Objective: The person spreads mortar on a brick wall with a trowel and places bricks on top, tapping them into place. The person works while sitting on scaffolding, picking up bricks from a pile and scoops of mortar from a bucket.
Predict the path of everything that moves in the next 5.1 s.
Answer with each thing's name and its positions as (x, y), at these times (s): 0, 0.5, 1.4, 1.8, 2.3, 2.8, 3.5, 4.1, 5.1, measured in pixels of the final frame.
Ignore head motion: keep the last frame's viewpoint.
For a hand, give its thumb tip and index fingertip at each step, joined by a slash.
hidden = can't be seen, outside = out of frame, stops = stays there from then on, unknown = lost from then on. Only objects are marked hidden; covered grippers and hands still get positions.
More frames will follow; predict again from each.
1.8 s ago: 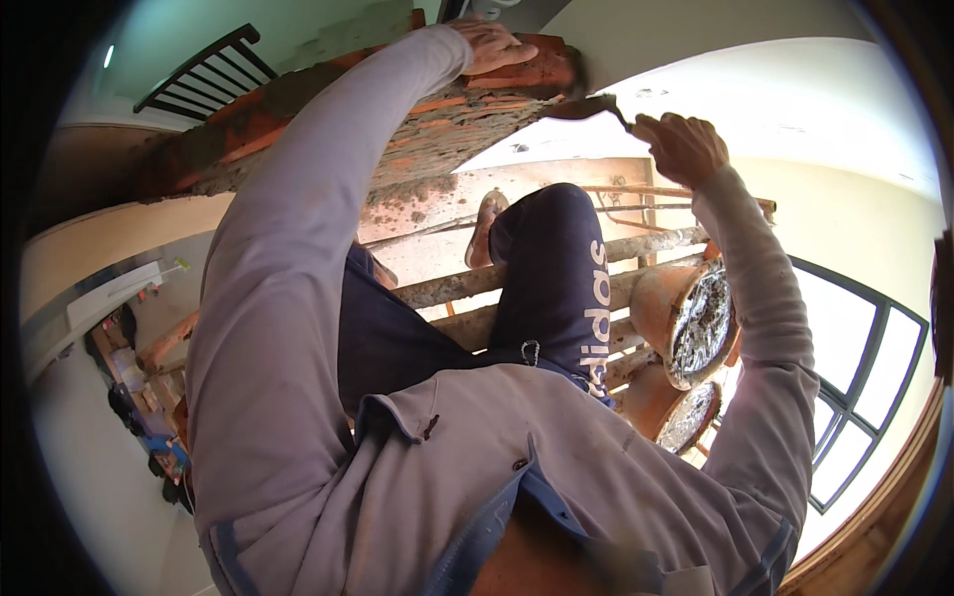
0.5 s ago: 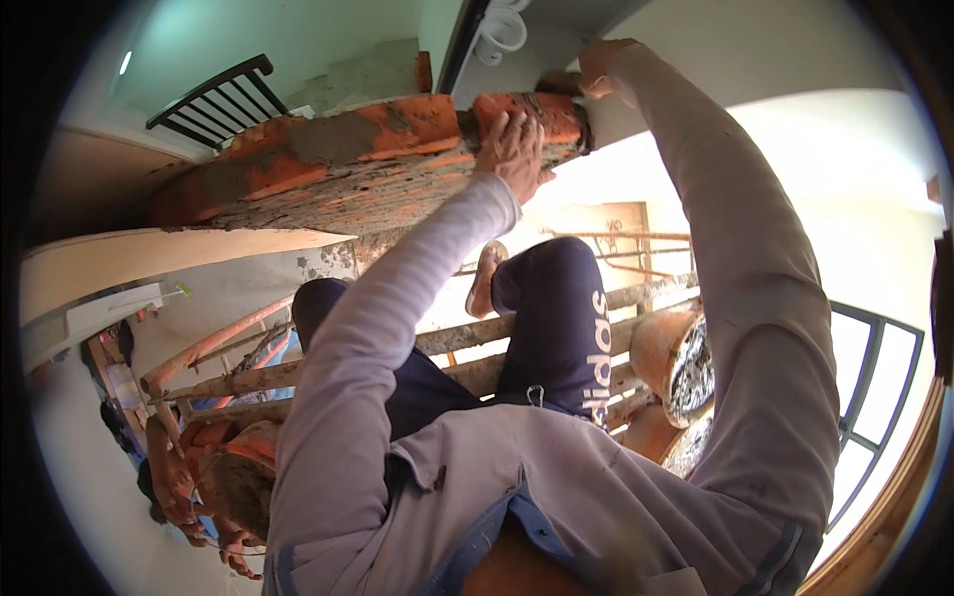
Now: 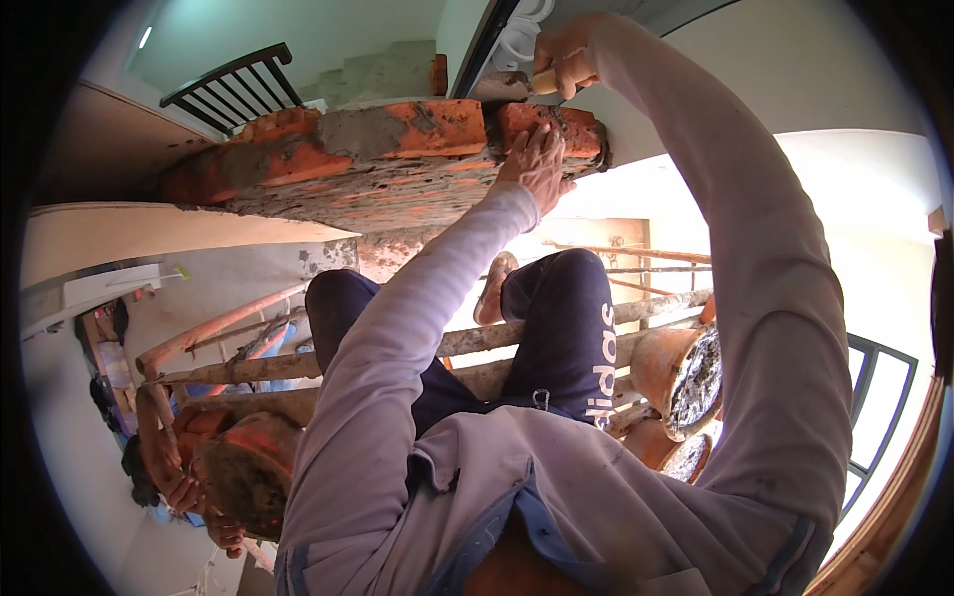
steel trowel with wooden handle: (507, 86) (765, 271) (699, 393) (683, 292) (520, 109) (493, 134) (518, 138) (526, 147) (763, 397)
left hand: (575, 183)/(560, 137) (546, 270)/(546, 231) (463, 280)/(439, 283) (470, 283)/(448, 282) (480, 297)/(462, 293) (491, 295)/(470, 296) (491, 297)/(469, 296) (482, 300)/(469, 294) (458, 291)/(447, 277)
right hand: (582, 94)/(557, 89) (808, 382)/(814, 354) (718, 439)/(704, 428) (723, 366)/(707, 353) (590, 177)/(584, 150) (534, 180)/(526, 191) (563, 187)/(559, 179) (594, 194)/(587, 176) (784, 430)/(785, 427)

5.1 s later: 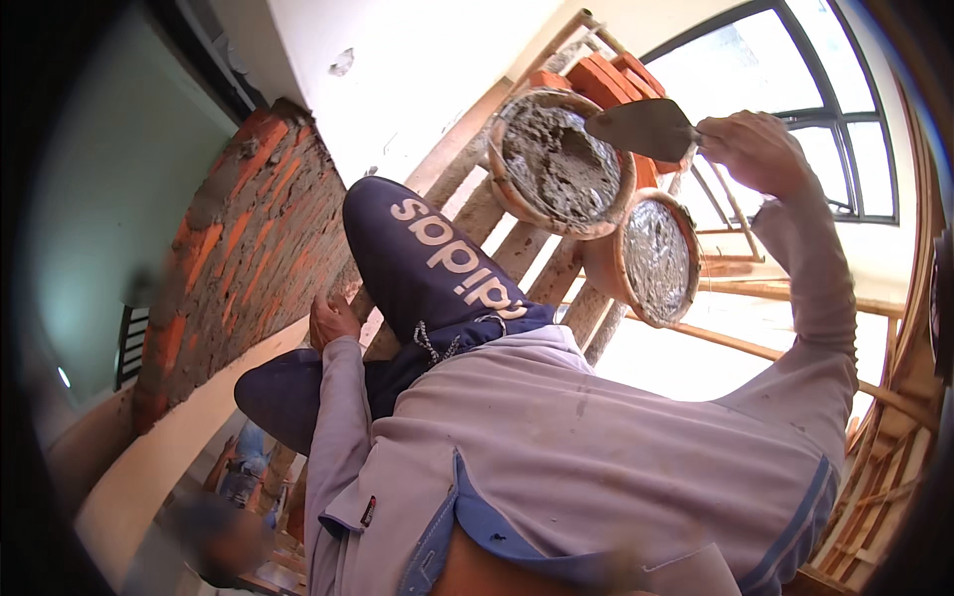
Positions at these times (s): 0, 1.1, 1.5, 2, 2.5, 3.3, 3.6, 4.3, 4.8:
steel trowel with wooden handle: (647, 130) (371, 145) (290, 117) (299, 140) (274, 146) (265, 228) (256, 113) (232, 83) (292, 123)
left hand: (340, 295)/(329, 293) (345, 293)/(332, 296) (352, 298)/(334, 293) (355, 291)/(336, 287) (359, 289)/(343, 288) (365, 287)/(349, 285) (364, 283)/(350, 284) (367, 287)/(336, 267) (359, 282)/(349, 288)
right hand: (708, 140)/(711, 137) (460, 211)/(449, 194) (327, 137)/(318, 155) (317, 190)/(323, 173) (304, 170)/(317, 180) (323, 256)/(323, 251) (319, 89)/(305, 88) (265, 42)/(266, 39) (328, 129)/(348, 138)

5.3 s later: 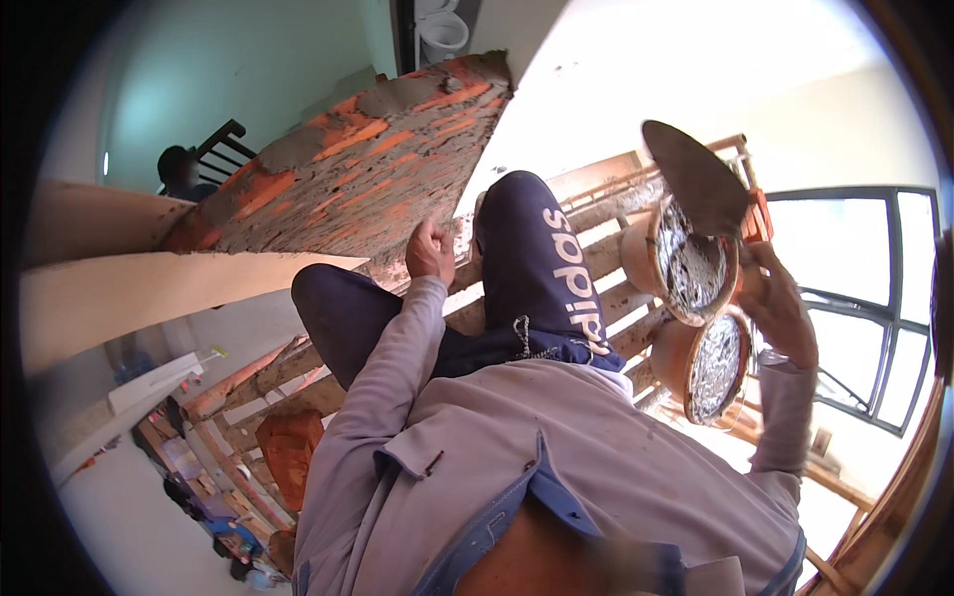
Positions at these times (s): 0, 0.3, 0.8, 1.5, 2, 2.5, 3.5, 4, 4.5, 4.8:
steel trowel with wooden handle: (701, 182) (720, 225) (711, 276) (713, 266) (517, 85) (503, 102) (485, 116) (431, 156) (710, 224) (716, 240)
left hand: (448, 233)/(437, 213) (461, 207)/(449, 185) (449, 240)/(429, 231) (420, 236)/(415, 249) (440, 242)/(433, 248) (443, 245)/(438, 250) (460, 241)/(450, 251) (455, 251)/(445, 247) (443, 235)/(443, 225) (616, 220)/(597, 195)
right hand: (743, 284)/(744, 252) (756, 271)/(751, 262) (738, 299)/(740, 307) (719, 317)/(711, 320) (561, 124)/(540, 137) (515, 161)/(518, 166) (456, 153)/(454, 163) (434, 184)/(418, 195) (739, 302)/(740, 278) (748, 281)/(742, 271)

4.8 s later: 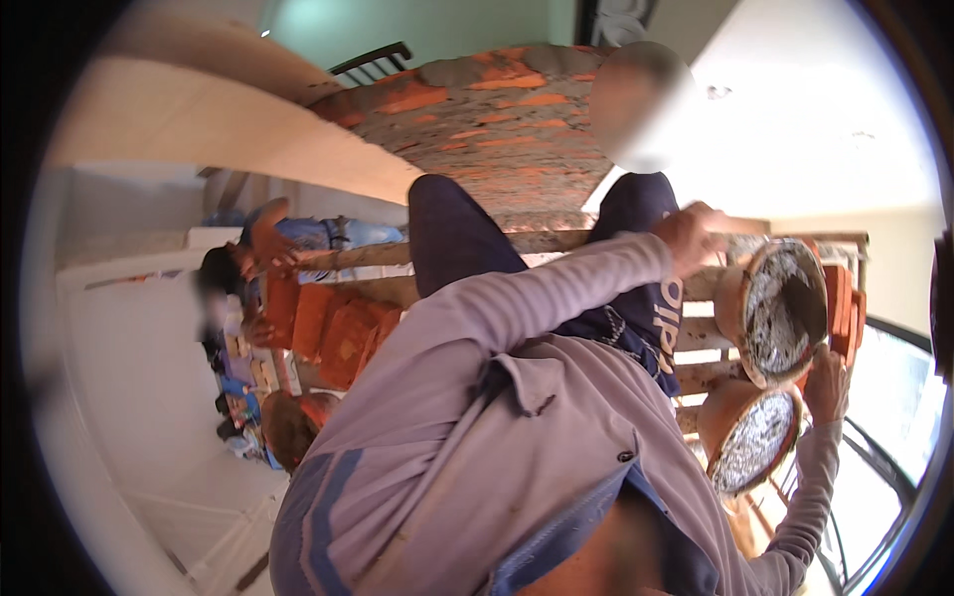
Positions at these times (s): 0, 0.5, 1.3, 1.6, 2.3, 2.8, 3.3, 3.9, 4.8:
steel trowel with wooden handle: (805, 310) (808, 344) (772, 330) (786, 295) (614, 73) (614, 100) (640, 154) (784, 304) (772, 331)
left hand: (720, 242)/(710, 214) (739, 254)/(726, 239) (688, 184)/(691, 185) (534, 204)/(528, 204) (563, 236)/(558, 229) (572, 243)/(568, 233) (552, 223)/(547, 219) (541, 217)/(533, 199) (546, 217)/(537, 203)
right hand: (820, 364)/(818, 352) (814, 384)/(821, 390) (755, 379)/(752, 376) (755, 358)/(756, 356) (609, 118)/(592, 112) (587, 122)/(579, 130) (636, 223)/(630, 229) (812, 366)/(809, 356) (772, 394)/(769, 378)

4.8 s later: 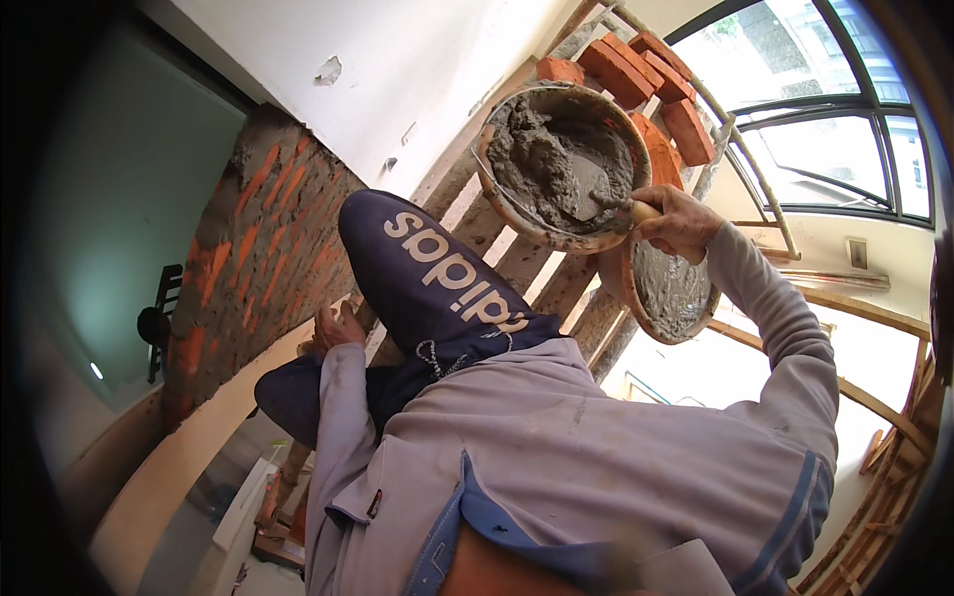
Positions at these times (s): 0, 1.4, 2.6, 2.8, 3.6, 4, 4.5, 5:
steel trowel with wooden handle: (584, 186) (264, 180) (218, 156) (183, 204) (607, 94) (583, 143) (608, 170) (281, 188)
left hand: (345, 303)/(330, 300) (353, 300)/(341, 299) (364, 288)/(358, 287) (361, 293)/(355, 297) (341, 305)/(327, 297) (339, 305)/(323, 303) (347, 299)/(334, 300) (355, 299)/(337, 296)
right hand: (643, 236)/(627, 223) (326, 167)/(324, 152) (243, 130)/(247, 126) (218, 160)/(224, 152) (716, 123)/(715, 118) (635, 146)/(640, 140) (675, 233)/(672, 213) (334, 160)/(347, 177)

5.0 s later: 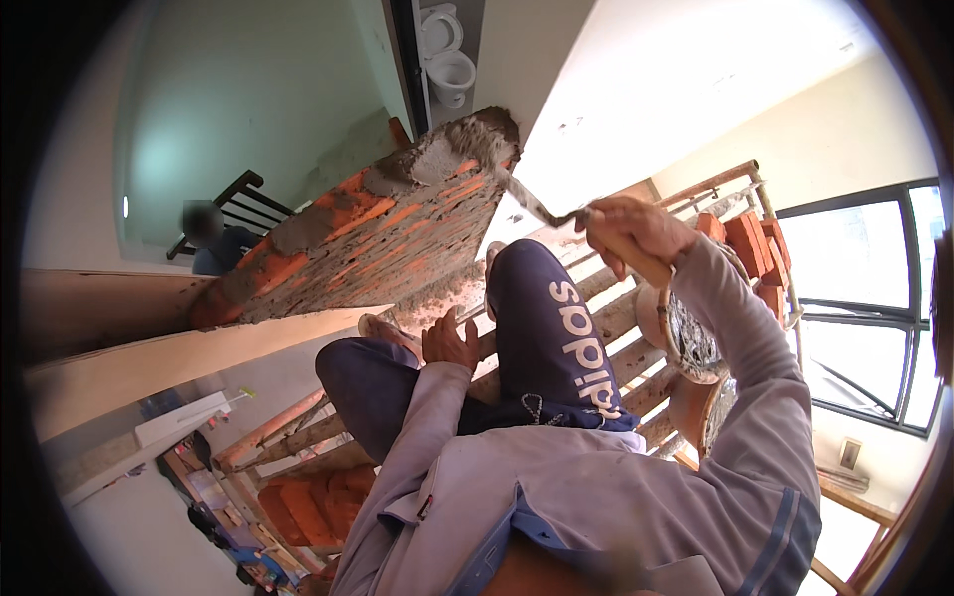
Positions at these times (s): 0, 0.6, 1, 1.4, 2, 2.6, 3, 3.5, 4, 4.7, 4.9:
steel trowel with wooden handle: (531, 201) (721, 276) (728, 315) (743, 243) (878, 179) (638, 173) (655, 201) (650, 197) (580, 139) (507, 43) (481, 68)
orange clay brick: (755, 339) (755, 339) (755, 339) (733, 304) (776, 286) (402, 117) (446, 120) (448, 121) (459, 121) (471, 118) (472, 119)
left hand: (470, 322)/(451, 309) (465, 326)/(451, 308) (404, 304)/(387, 292) (368, 307)/(356, 291) (691, 351)/(694, 248) (395, 162)/(368, 98) (440, 147)/(423, 96) (443, 153)/(428, 97) (449, 153)/(430, 95) (450, 145)/(434, 111) (447, 145)/(431, 112)
right hand: (596, 216)/(591, 234) (768, 358)/(772, 333) (764, 381)/(762, 374) (736, 312)/(740, 280) (828, 291)/(835, 232) (586, 241)/(590, 237) (610, 260)/(615, 261) (615, 265)/(615, 267) (588, 256)/(597, 223) (533, 129)/(536, 89) (510, 137)/(506, 105)

